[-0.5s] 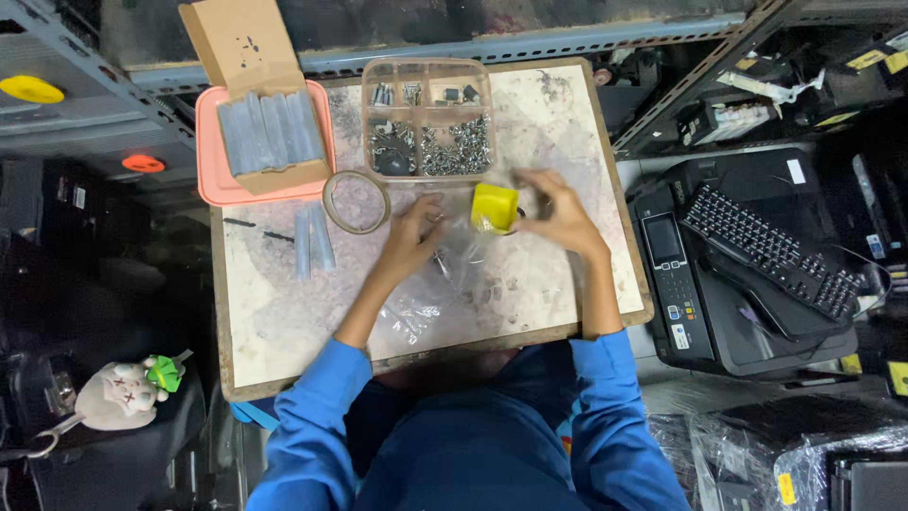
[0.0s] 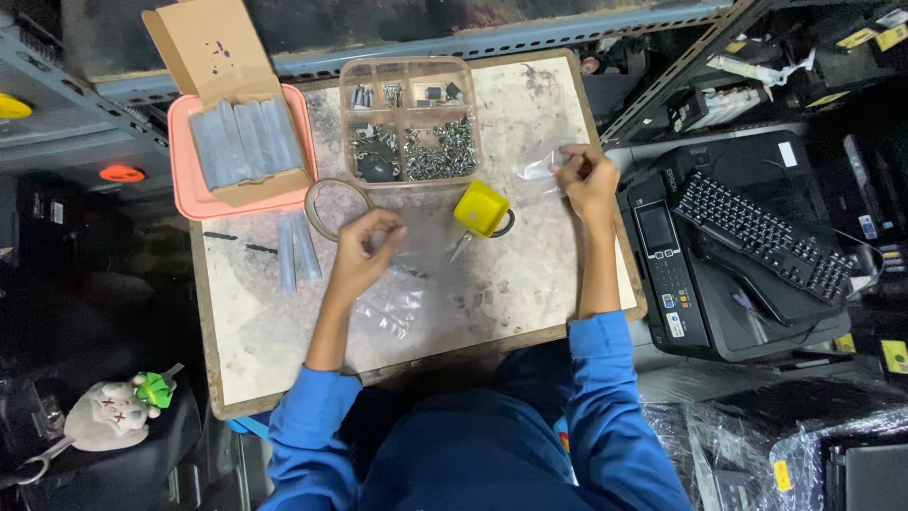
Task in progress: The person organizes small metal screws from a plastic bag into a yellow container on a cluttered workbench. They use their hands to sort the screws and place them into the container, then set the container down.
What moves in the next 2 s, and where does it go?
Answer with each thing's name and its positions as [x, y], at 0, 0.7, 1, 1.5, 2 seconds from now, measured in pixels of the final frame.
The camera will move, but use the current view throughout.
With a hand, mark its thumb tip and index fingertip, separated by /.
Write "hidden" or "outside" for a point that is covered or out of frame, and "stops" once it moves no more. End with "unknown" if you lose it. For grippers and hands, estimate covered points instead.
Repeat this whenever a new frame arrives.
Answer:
larger clear plastic bag: [390, 298] [407, 258] [427, 250] [416, 266] [424, 323]
small clear plastic bag: [541, 168] [555, 224] hidden hidden hidden
left hand: [405, 228]/[405, 223] [379, 221]/[386, 221] [391, 239]/[396, 239] [375, 264]/[381, 268] [383, 329]/[390, 322]
right hand: [554, 167]/[563, 150] [554, 220]/[556, 211] [477, 256]/[497, 218] [450, 280]/[464, 273] [457, 331]/[448, 328]

